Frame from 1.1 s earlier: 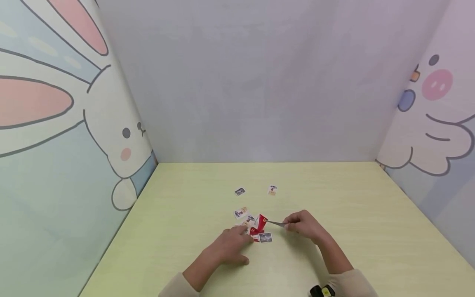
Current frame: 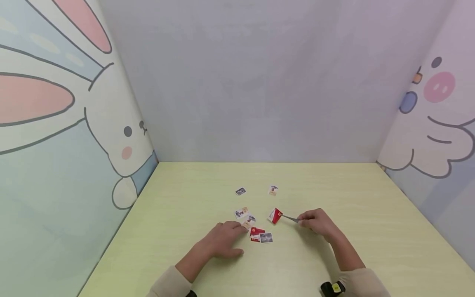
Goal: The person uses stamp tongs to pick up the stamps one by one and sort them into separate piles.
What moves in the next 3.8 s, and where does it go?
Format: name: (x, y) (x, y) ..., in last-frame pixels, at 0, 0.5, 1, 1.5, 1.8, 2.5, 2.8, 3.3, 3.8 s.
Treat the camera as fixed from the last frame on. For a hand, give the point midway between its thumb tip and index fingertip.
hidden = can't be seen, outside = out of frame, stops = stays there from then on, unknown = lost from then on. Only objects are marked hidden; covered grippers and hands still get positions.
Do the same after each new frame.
metal stamp tongs: (292, 219) (301, 216) (306, 211) (307, 205) (309, 202) (312, 201) (311, 202) (312, 199) (314, 196)
red and white stamp: (275, 216) (284, 212) (290, 205) (292, 199) (293, 197) (296, 194) stops
right hand: (302, 225) (309, 223) (315, 218) (316, 212) (317, 210) (320, 207) (319, 208) (321, 207) (322, 204)

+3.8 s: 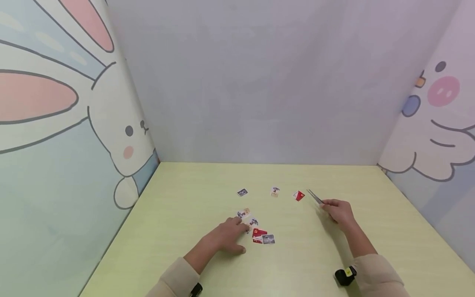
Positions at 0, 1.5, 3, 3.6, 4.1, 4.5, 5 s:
metal stamp tongs: (317, 198) (288, 212) (270, 223) (270, 222) (274, 219) (275, 220) (280, 216)
white stamp with purple and orange picture: (252, 223) (252, 223) (252, 223) (253, 221) (255, 219) (257, 220) (262, 214)
right hand: (325, 206) (297, 220) (280, 228) (279, 227) (283, 224) (285, 225) (290, 221)

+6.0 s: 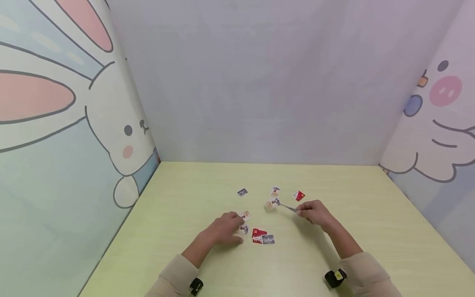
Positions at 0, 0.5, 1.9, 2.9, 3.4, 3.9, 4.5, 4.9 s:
metal stamp tongs: (289, 208) (291, 204) (289, 199) (290, 202) (289, 205) (286, 207) (280, 209) (276, 211)
white stamp with purple and orange picture: (272, 205) (275, 200) (275, 193) stops
right hand: (300, 215) (301, 212) (299, 206) (301, 210) (299, 213) (296, 215) (290, 216) (285, 216)

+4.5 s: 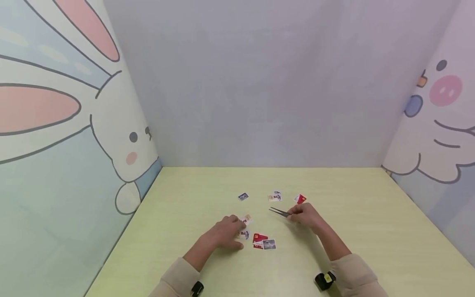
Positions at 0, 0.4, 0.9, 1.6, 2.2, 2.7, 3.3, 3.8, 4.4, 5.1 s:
metal stamp tongs: (281, 212) (277, 214) (273, 216) (264, 217) (260, 220) (259, 221) (261, 219) (267, 220) (273, 220) (282, 216)
white stamp with purple and orange picture: (246, 219) (246, 219) (246, 219) (246, 219) (246, 219) (245, 219) (247, 219) (251, 219) (257, 217) (267, 213)
left hand: (244, 241) (244, 240) (244, 240) (244, 239) (244, 239) (243, 240) (241, 240) (249, 247) (252, 257) (257, 262)
right hand: (291, 219) (286, 220) (283, 221) (273, 222) (268, 225) (268, 225) (270, 224) (276, 226) (282, 226) (292, 223)

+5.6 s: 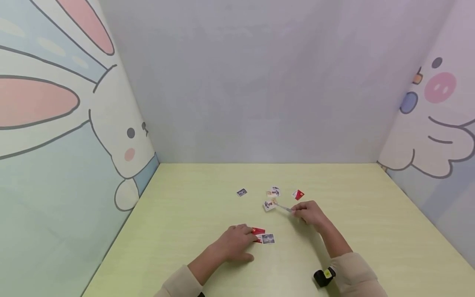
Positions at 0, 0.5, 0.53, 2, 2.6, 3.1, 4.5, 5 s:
metal stamp tongs: (285, 208) (287, 203) (287, 203) (289, 198) (289, 201) (284, 213) (275, 224) (273, 227)
white stamp with purple and orange picture: (270, 204) (272, 198) (272, 198) (273, 194) stops
right hand: (294, 215) (297, 210) (297, 210) (298, 206) (299, 210) (294, 219) (285, 229) (283, 232)

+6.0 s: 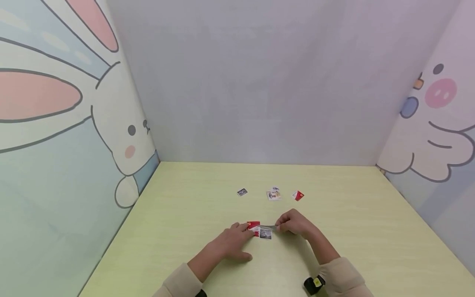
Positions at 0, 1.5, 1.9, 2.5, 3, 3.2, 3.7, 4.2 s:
metal stamp tongs: (270, 227) (271, 215) (275, 214) (278, 215) (280, 213) (282, 213) (290, 211) (295, 208)
red and white stamp: (254, 226) (256, 213) (260, 211) (262, 212) (264, 211) (266, 210) (274, 207) (281, 206)
gray-blue picture stamp: (266, 234) (263, 223) (266, 223) stops
left hand: (254, 251) (255, 253) (262, 251) (271, 253) (272, 257) (272, 257) (272, 258) (269, 249)
right hand: (278, 231) (280, 220) (284, 219) (287, 220) (289, 219) (291, 219) (299, 218) (305, 216)

